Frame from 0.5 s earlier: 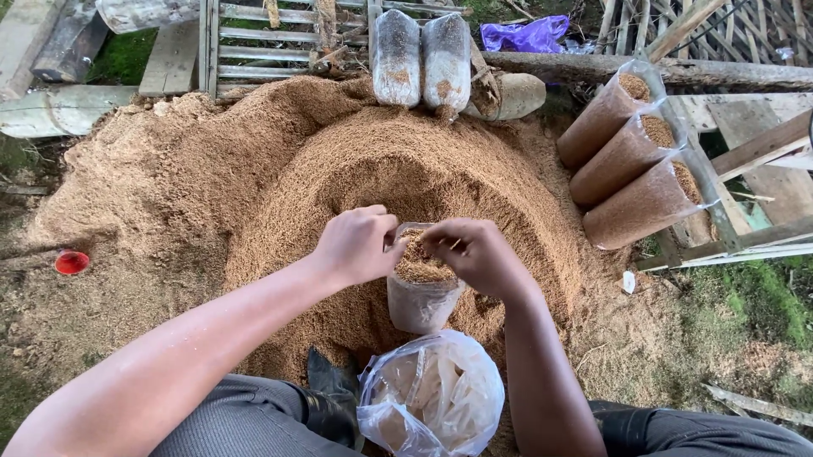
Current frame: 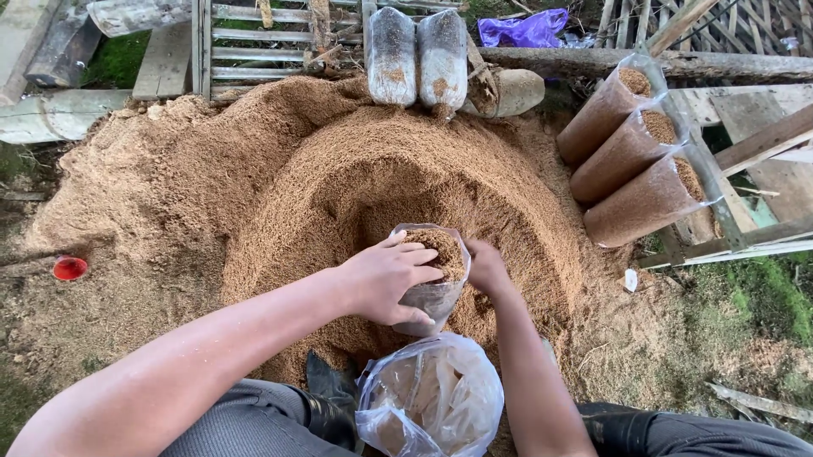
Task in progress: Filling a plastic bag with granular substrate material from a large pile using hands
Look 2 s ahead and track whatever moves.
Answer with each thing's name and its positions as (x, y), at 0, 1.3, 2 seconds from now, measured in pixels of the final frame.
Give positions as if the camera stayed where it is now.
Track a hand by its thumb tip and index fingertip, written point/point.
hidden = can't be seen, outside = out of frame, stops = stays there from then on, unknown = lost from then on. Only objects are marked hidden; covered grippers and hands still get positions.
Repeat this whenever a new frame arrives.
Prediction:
left hand: (434, 324)/(442, 275) (403, 251)/(387, 224) (381, 276)/(359, 297)
right hand: (457, 260)/(453, 254) (439, 252)/(418, 234) (463, 273)/(466, 293)

